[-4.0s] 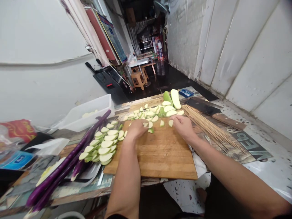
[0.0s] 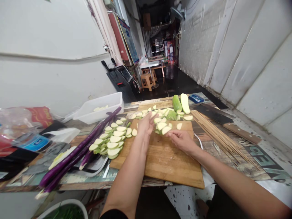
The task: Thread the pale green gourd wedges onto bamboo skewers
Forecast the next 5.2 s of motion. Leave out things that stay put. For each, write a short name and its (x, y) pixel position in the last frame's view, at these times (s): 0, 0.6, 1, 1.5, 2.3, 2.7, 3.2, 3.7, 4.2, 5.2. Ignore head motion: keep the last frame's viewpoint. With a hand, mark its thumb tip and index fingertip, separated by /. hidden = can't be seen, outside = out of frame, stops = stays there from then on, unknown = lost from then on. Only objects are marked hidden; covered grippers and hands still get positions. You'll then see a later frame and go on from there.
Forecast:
bamboo skewer loaded with gourd wedges: (162, 126) (163, 124) (164, 123) (162, 122) (119, 97) (104, 109) (101, 108) stops
pale green gourd wedge: (154, 114) (158, 119) (160, 117) (156, 115) (101, 93) (89, 109) hidden hidden hidden hidden
bamboo skewer: hidden hidden hidden hidden hidden hidden hidden hidden (214, 129) (194, 129)
left hand: (152, 113)/(152, 113) (154, 113)/(155, 113) (159, 114)/(158, 113) (155, 114)/(154, 111) unknown
right hand: (169, 134)/(167, 138) (170, 133)/(167, 136) (171, 131)/(168, 134) (170, 134)/(168, 134) (123, 99)/(125, 101) (104, 107)/(108, 107) (119, 96)/(123, 98) (223, 130)/(223, 133) (219, 130)/(220, 132) (187, 124)/(181, 121)

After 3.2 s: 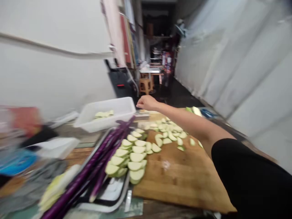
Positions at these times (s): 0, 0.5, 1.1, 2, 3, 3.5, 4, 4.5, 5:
bamboo skewer: hidden hidden (235, 148) (226, 150) (211, 154) (214, 158) (213, 161) stops
right hand: (139, 106)/(141, 107) (248, 151)/(248, 154) (241, 150)/(240, 151) (221, 145)/(211, 140) (208, 153)/(198, 148) (209, 151)/(198, 144) (207, 153)/(196, 149) stops

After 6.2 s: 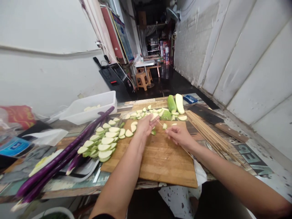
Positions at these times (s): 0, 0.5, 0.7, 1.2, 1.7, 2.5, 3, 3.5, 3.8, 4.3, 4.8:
bamboo skewer: (175, 139) (171, 142) (171, 143) (172, 143) (171, 145) (173, 145) (173, 145) (173, 140) (172, 143) (173, 140) (174, 139)
right hand: (165, 130)/(167, 134) (160, 129)/(160, 134) (160, 130)/(158, 132) (160, 129)/(162, 134) (160, 129)/(162, 134) (160, 128)/(162, 133) (161, 127)/(161, 131) (161, 128)/(165, 133) (161, 127)/(161, 131) (163, 128)/(165, 134) (162, 125)/(163, 129)

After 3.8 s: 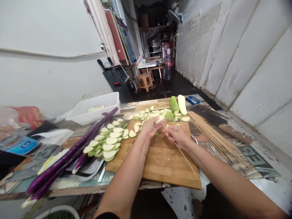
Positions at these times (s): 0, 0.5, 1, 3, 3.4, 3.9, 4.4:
bamboo skewer: (176, 144) (176, 141) (177, 140) (183, 120) (186, 124) (190, 126) (189, 126)
pale green gourd wedge: (160, 120) (161, 120) (161, 120) (179, 112) (182, 112) (189, 110) (187, 110)
right hand: (164, 128)/(164, 132) (166, 128)/(168, 135) (166, 126)/(166, 129) (180, 115)/(179, 119) (180, 115)/(181, 116) (187, 113)/(187, 114) (185, 114)/(186, 114)

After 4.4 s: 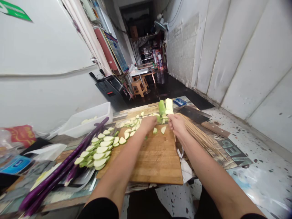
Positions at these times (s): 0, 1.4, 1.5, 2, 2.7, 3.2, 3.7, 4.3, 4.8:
bamboo skewer: (173, 127) (154, 135) stops
pale green gourd wedge: (170, 113) (148, 128) (148, 128) (147, 130) (146, 132) (147, 133) (146, 133) (148, 131) (149, 131)
pale green gourd wedge: hidden (135, 119) (135, 119) (136, 119) (135, 119) (135, 119) (136, 120) (139, 120) (141, 120)
left hand: (157, 122)/(156, 121) (132, 118)/(133, 117) (135, 120)/(134, 117) (137, 120)/(134, 118) (134, 119)/(132, 120) (134, 119)/(132, 120) (135, 119)/(133, 120) (137, 119)/(136, 119) (139, 119)/(137, 120)
right hand: (168, 116)/(169, 117) (150, 131)/(150, 133) (149, 132)/(150, 134) (149, 133)/(149, 135) (148, 135)/(150, 139) (149, 135)/(149, 138) (149, 135)/(150, 139) (150, 134)/(149, 138) (151, 134)/(152, 139)

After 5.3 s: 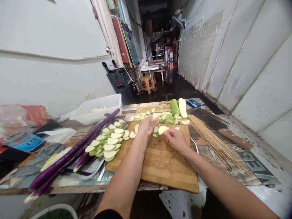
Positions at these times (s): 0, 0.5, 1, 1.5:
bamboo skewer: (169, 136) (170, 135) (172, 133) (180, 129)
pale green gourd wedge: (163, 130) (163, 128) (166, 124) (173, 118)
pale green gourd wedge: (155, 117) (157, 118) (162, 118) (170, 113)
left hand: (153, 116)/(152, 116) (156, 117)/(155, 116) (161, 116)/(161, 117) (150, 113)/(153, 114)
right hand: (165, 132)/(166, 138) (167, 131)/(166, 137) (169, 127)/(170, 133) (175, 123)/(173, 125)

